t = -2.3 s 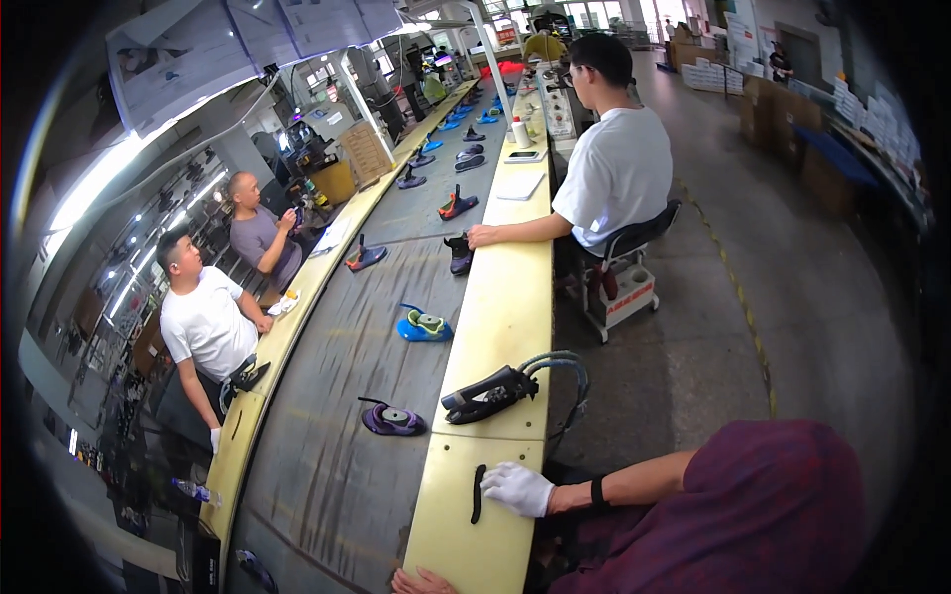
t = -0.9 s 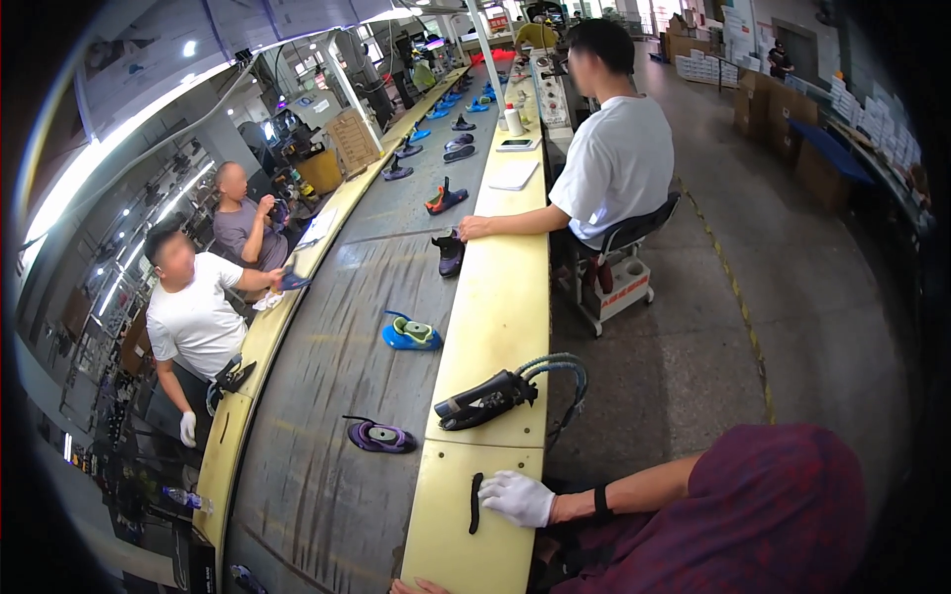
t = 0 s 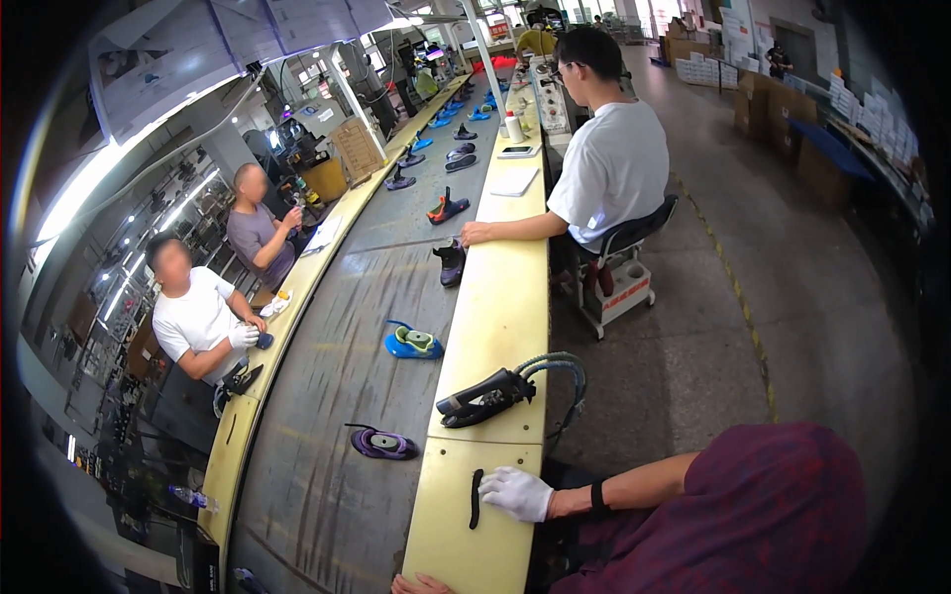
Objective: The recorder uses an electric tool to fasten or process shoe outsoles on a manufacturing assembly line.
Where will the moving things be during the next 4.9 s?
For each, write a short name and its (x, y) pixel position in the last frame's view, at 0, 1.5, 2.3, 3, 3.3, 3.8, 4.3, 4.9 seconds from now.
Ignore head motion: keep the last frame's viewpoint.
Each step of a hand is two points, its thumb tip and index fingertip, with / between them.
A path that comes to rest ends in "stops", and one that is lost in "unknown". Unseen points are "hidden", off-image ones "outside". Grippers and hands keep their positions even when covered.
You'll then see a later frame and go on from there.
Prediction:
purple and black shoe: (383, 444) (368, 444) (478, 534) (480, 544) (464, 564) (445, 558) (463, 564) (453, 573)
left hand: (423, 573)/(400, 574) (400, 440)/(377, 464) (467, 572)/(446, 553) (443, 560)/(440, 547) (440, 560)/(438, 551) (450, 566)/(444, 563) (496, 577)/(476, 568) (484, 583)/(476, 569)
right hand: (496, 503)/(490, 500) (503, 501)/(494, 497) (487, 518)/(478, 516) (467, 544)/(452, 543) (476, 547)/(449, 556) (477, 551)/(464, 554) (475, 551)/(470, 554) (479, 563)/(464, 556)

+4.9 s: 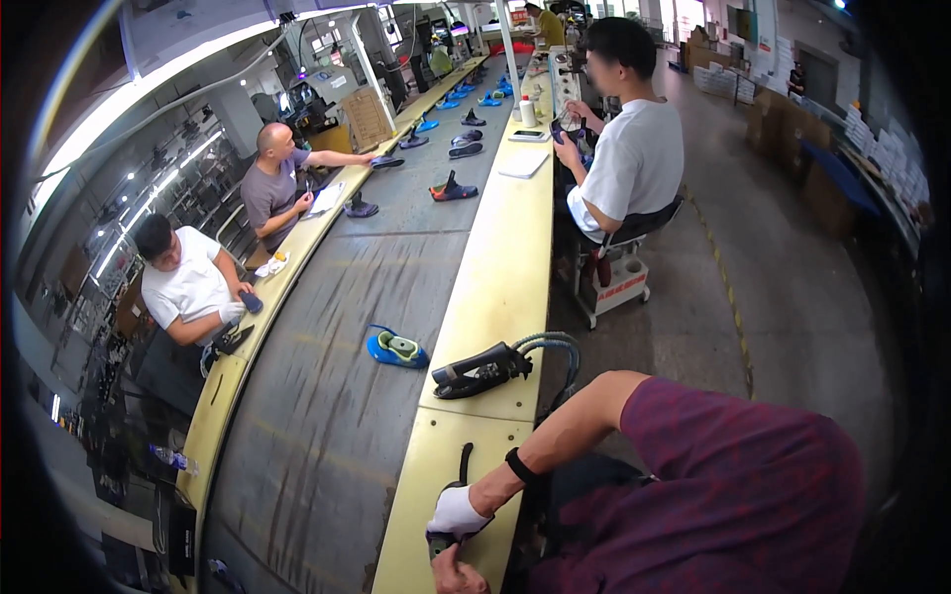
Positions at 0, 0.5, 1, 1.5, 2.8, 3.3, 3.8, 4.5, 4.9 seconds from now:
purple and black shoe: (443, 541) (444, 538) (448, 527) (452, 533) (453, 519) (459, 525) (469, 530) (464, 506) (468, 502)
black electric tool with hoses: (480, 370) (480, 370) (480, 370) (480, 370) (480, 370) (472, 375) (468, 496) (502, 438) (524, 445)
left hand: (464, 559)/(456, 543) (452, 534)/(431, 532) (451, 540)/(429, 537) (463, 536)/(442, 535) (465, 537)/(434, 528) (459, 535)/(453, 543) (472, 546)/(457, 539) (472, 521)/(438, 504) (464, 520)/(464, 482)
right hand: (458, 538)/(443, 530) (458, 533)/(448, 523) (451, 525)/(437, 522) (441, 522)/(439, 518) (427, 493)/(422, 493) (459, 382)/(456, 364) (450, 520)/(456, 498) (511, 459)/(514, 440) (537, 464)/(537, 446)

